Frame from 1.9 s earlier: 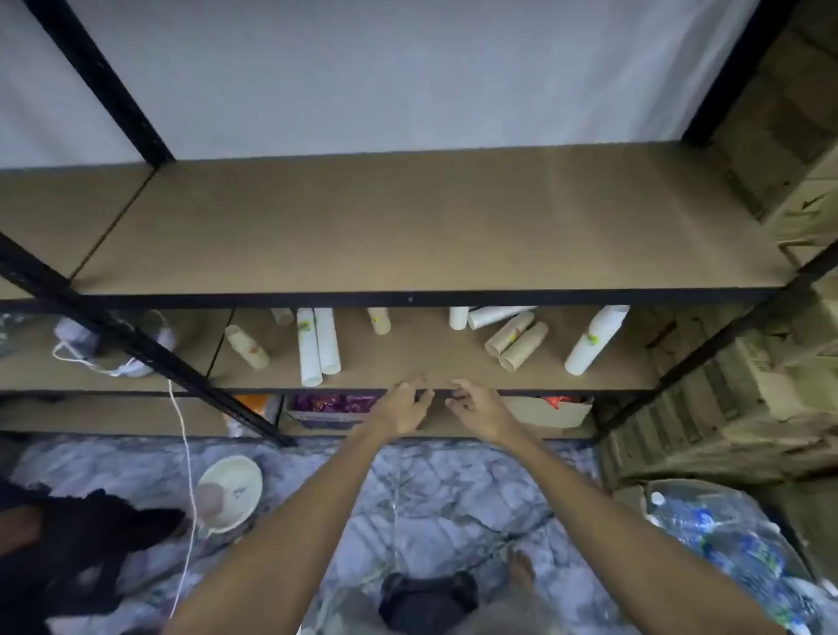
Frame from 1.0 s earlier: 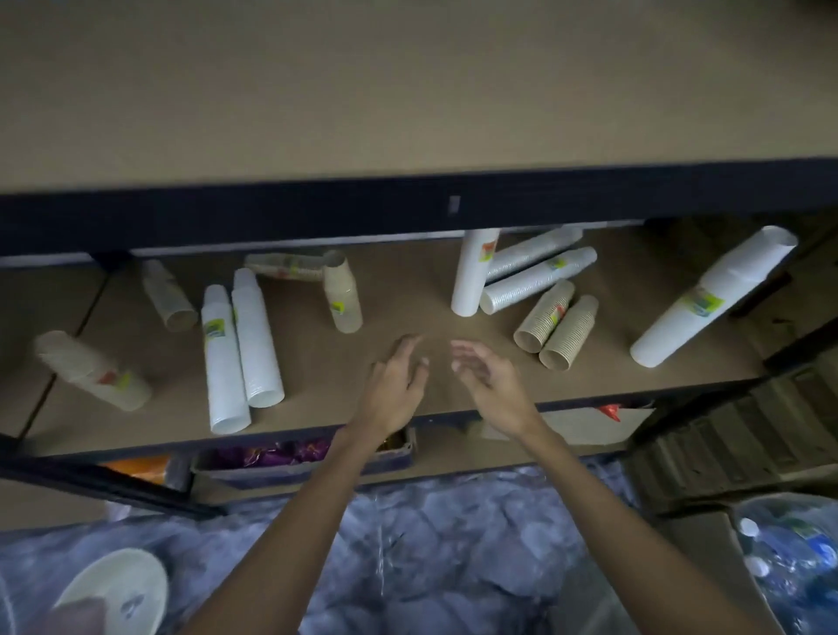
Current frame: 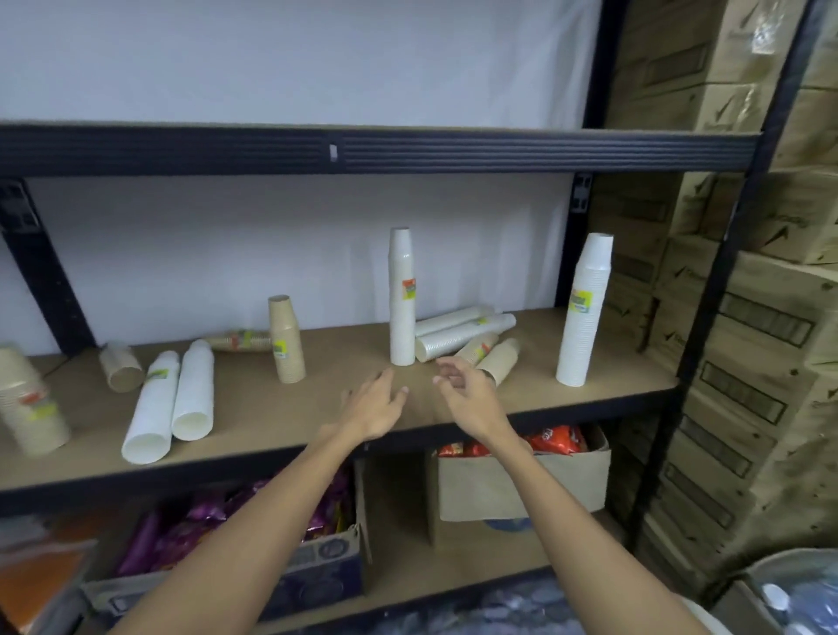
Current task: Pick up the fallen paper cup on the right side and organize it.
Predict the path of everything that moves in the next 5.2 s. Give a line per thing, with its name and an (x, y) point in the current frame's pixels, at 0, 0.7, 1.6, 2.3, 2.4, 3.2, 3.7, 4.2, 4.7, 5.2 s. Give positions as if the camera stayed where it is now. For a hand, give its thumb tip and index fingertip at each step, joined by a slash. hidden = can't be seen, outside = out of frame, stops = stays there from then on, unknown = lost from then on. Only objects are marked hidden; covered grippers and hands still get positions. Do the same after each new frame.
short brown paper cup stack: (499, 361) (494, 364) (528, 338) stops
short brown paper cup stack: (474, 351) (474, 351) (474, 351) (497, 345) stops
tall white paper cup stack: (465, 336) (465, 336) (465, 336) (465, 336) (465, 336) (458, 332) (477, 339) (469, 349) (463, 355) (452, 365)
left hand: (405, 386)/(396, 374) (416, 390)/(405, 376) (403, 387)/(399, 378) (379, 389)/(369, 376) (379, 388)/(369, 376) (374, 387)/(369, 378) stops
right hand: (438, 377)/(435, 363) (480, 354)/(508, 369) (490, 369)/(502, 359) (481, 378)/(499, 365) (483, 388)/(500, 370) (423, 347)/(424, 322) (435, 342)/(445, 332) (421, 352)/(433, 334) (404, 371)/(419, 367) (416, 372)/(453, 370)

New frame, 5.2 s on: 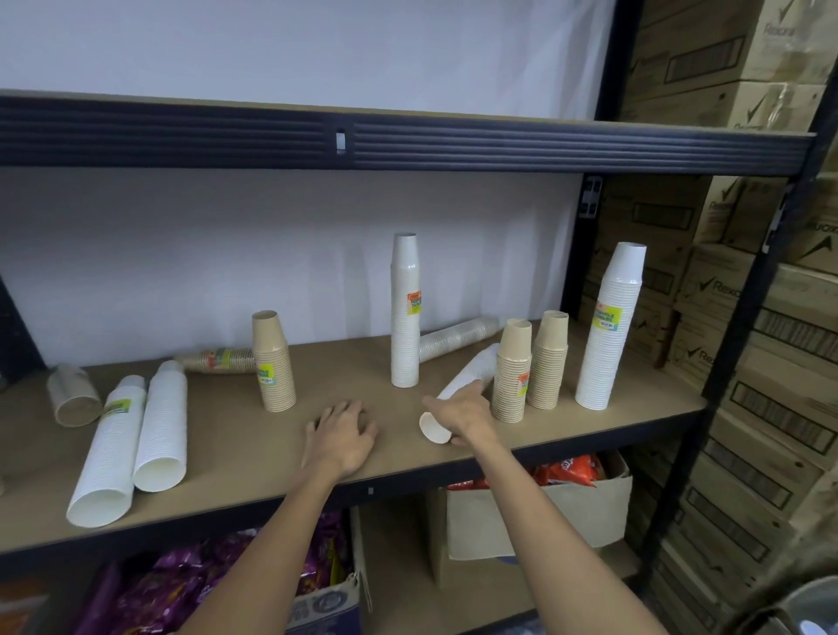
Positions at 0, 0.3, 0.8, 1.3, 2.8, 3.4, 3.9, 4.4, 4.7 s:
tall white paper cup stack: (463, 389) (438, 393) (410, 340) (356, 321) stops
tall white paper cup stack: (458, 336) (458, 336) (458, 336) (458, 336) (460, 331) (458, 355) (444, 344) (431, 316) (431, 315)
left hand: (373, 419)/(367, 408) (371, 420)/(367, 408) (341, 425)/(335, 411) (329, 418)/(318, 400) (333, 418)/(323, 398) (334, 420)/(323, 402) (332, 421)/(321, 405) (333, 419)/(323, 401) (327, 427)/(321, 407)
right hand: (425, 400)/(465, 395) (415, 409)/(426, 405) (392, 422)/(424, 358) (344, 401)/(368, 372) (413, 345)/(414, 330) (439, 384)/(459, 360) (420, 374)/(456, 350) (412, 385)/(444, 349) (411, 389)/(446, 354)

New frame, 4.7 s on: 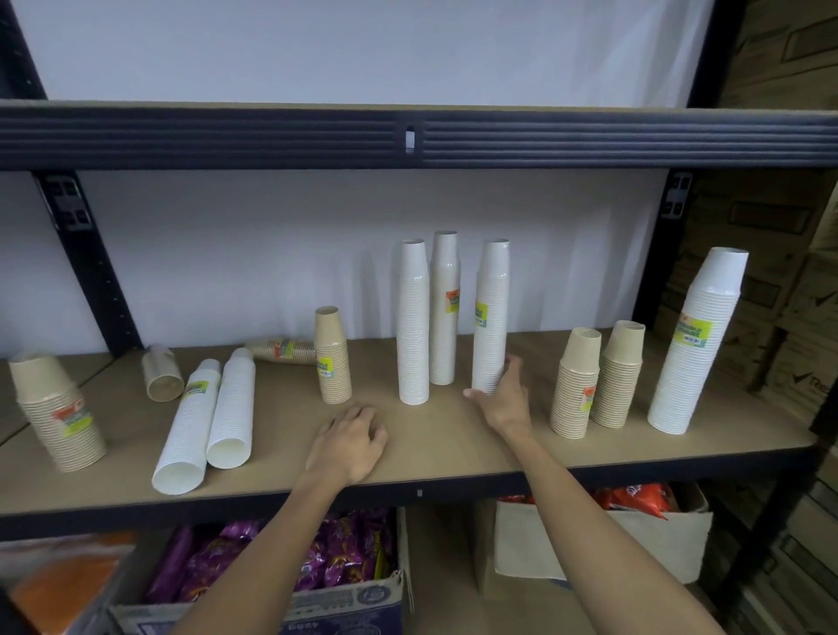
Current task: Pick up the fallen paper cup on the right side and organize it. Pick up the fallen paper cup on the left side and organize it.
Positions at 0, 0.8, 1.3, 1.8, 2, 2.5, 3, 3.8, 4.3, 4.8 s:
tall white paper cup stack: (233, 408) (233, 408) (233, 408) (233, 408) (233, 408) (233, 408) (233, 408) (230, 410) (215, 350) (222, 326)
left hand: (380, 424)/(375, 404) (322, 455)/(310, 429) (322, 454)/(306, 419) (304, 471)/(298, 454) (301, 472)/(295, 453) (300, 476)/(296, 451) (299, 475)/(295, 451) (127, 469)/(136, 460) (140, 477)/(137, 445) (133, 481)/(131, 450)
right hand: (464, 393)/(503, 360) (346, 429)/(362, 406) (335, 393)/(358, 383) (323, 402)/(325, 391) (289, 371)/(286, 354) (297, 359)/(298, 338) (284, 384)/(302, 359) (218, 403)/(253, 419) (211, 409)/(241, 392) (215, 400)/(243, 376)

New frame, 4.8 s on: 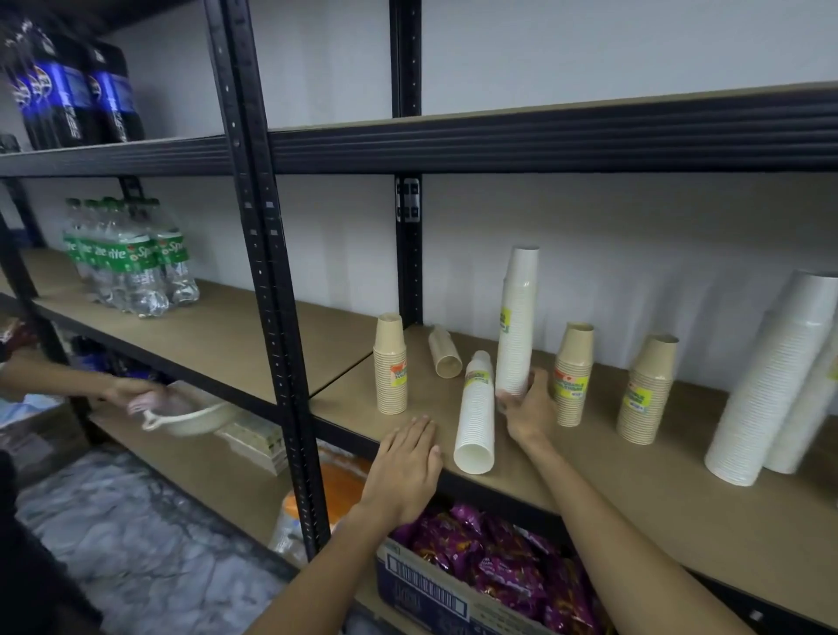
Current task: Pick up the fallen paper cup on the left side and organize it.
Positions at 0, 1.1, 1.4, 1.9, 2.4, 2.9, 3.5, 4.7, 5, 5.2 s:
tall white paper cup stack: (475, 411) (480, 354) (481, 340) (482, 335) stops
short brown paper cup stack: (390, 364) (390, 364) (390, 364) (390, 364) (390, 364) (376, 348) stops
short brown paper cup stack: (444, 352) (444, 352) (444, 352) (444, 352) (444, 352) (444, 352) (442, 340) (407, 353) stops
left hand: (436, 444)/(432, 414) (398, 434)/(381, 413) (380, 419)/(364, 396) (379, 418)/(367, 394) (374, 412)/(368, 391) (367, 411)/(356, 390) stops
right hand: (498, 393)/(524, 378) (466, 404)/(489, 388) (463, 397)/(488, 372) (462, 390)/(485, 377) (416, 396)/(425, 378) (365, 386)/(382, 370) (429, 378)/(441, 350) (393, 389)/(422, 375) (393, 390)/(419, 375) (392, 392)/(419, 383)

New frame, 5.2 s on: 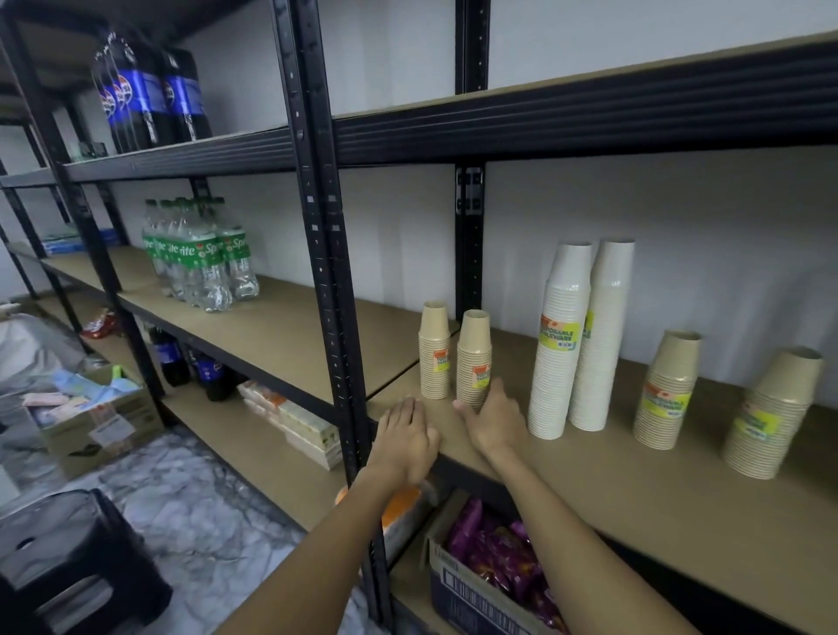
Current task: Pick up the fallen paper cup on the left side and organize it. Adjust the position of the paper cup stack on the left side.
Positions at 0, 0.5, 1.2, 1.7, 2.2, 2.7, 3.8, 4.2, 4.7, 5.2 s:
left hand: (430, 421)/(417, 397) (429, 422)/(417, 398) (447, 443)/(441, 442) (514, 463)/(512, 475) (423, 402)/(415, 392) (446, 415)/(410, 387) stops
right hand: (454, 400)/(483, 390) (461, 411)/(484, 394) (483, 450)/(486, 424) (563, 473)/(553, 463) (468, 387)/(458, 371) (450, 317)/(419, 295) (435, 322)/(440, 275) (445, 340)/(462, 309) (453, 358)/(471, 307) (453, 375)/(484, 319)

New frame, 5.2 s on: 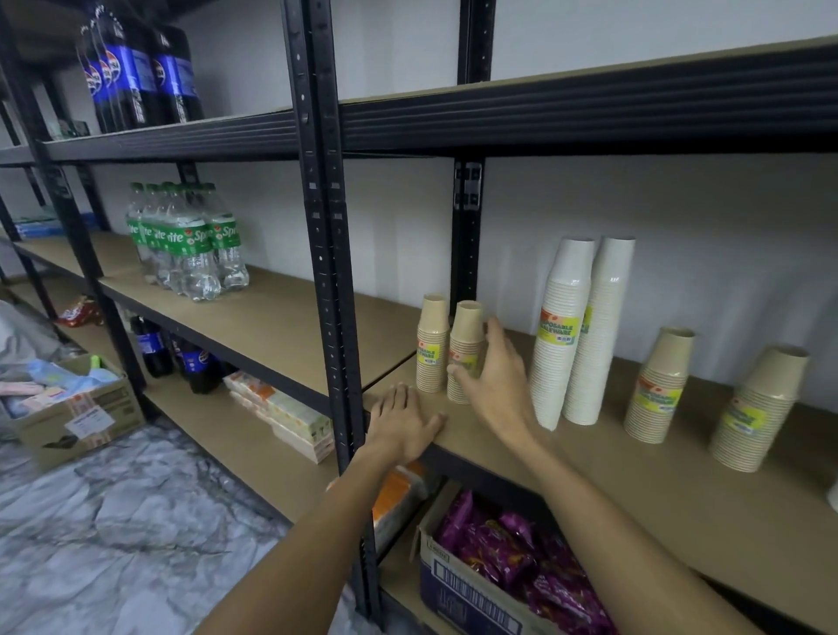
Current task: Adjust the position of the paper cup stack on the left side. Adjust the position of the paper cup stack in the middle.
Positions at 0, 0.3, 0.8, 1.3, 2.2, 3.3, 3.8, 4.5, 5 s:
tall white paper cup stack: (600, 330) (600, 330) (600, 330) (600, 330) (596, 323) (583, 336) stops
tall white paper cup stack: (558, 334) (558, 334) (552, 332) (535, 331) stops
left hand: (442, 408)/(411, 384) (448, 432)/(458, 429) (514, 434)/(502, 415) (510, 432)/(496, 415) (525, 442)/(500, 405) (524, 441)/(500, 406) (522, 444)/(500, 410) (636, 485)/(613, 449) (642, 485)/(615, 444)
right hand: (452, 367)/(485, 312) (539, 407)/(554, 395) (526, 411)/(550, 402) (513, 410)/(529, 403) (562, 397)/(589, 398) (554, 423)/(580, 409) (556, 426)/(581, 412) (650, 441)/(686, 419) (639, 423)/(663, 419)

